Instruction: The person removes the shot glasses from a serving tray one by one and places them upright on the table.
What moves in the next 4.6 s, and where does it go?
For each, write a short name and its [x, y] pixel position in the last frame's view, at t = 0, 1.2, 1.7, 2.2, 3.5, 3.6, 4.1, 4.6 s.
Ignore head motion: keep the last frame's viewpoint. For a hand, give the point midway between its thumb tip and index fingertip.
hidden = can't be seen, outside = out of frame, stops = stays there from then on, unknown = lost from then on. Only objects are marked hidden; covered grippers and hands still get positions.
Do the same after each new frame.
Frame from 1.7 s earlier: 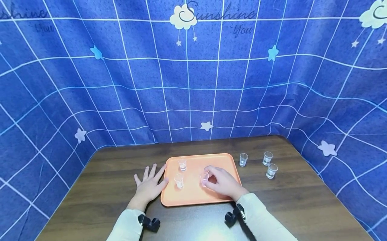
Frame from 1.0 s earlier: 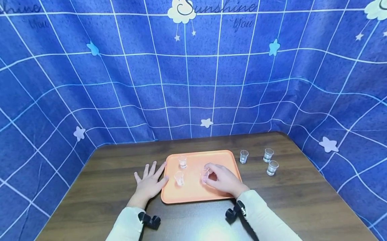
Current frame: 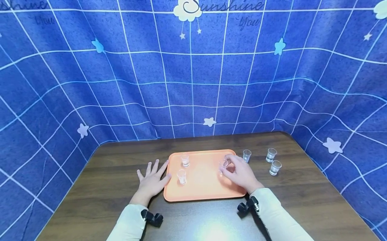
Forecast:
clear shot glass: [224, 165] [246, 165] [250, 167] [250, 168] hidden hidden [251, 167] [251, 167]
right hand: [218, 165] [242, 164] [245, 165] [246, 165] [240, 158] [237, 157] [218, 154] [204, 153]

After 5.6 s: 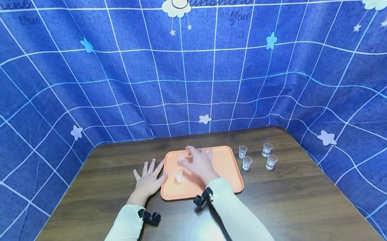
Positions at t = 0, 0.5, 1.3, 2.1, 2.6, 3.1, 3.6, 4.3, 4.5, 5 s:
clear shot glass: [181, 158] [181, 158] [181, 158] [190, 161] [201, 162] [216, 162] [231, 165] [254, 171] [260, 171] [274, 174]
right hand: [179, 155] [176, 156] [176, 156] [184, 158] [195, 161] [211, 161] [226, 163] [250, 169] [256, 169] [270, 170]

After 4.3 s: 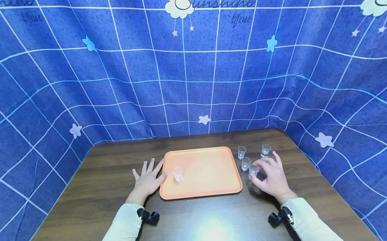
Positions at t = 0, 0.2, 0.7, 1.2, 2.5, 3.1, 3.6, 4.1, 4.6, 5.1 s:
clear shot glass: [253, 171] [259, 172] [273, 174] [275, 176] stops
right hand: [249, 170] [255, 170] [268, 171] [270, 174] [261, 158] [223, 152] [192, 160] [175, 168] [172, 171] [172, 174]

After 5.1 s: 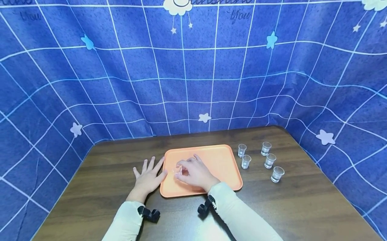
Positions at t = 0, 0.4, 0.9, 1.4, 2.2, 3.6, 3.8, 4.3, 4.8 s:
clear shot glass: [178, 171] [180, 170] [186, 168] [203, 165] [239, 167] [252, 176] stops
right hand: [172, 172] [174, 170] [180, 169] [197, 166] [232, 168] [245, 171] [249, 162] [269, 137] [269, 133]

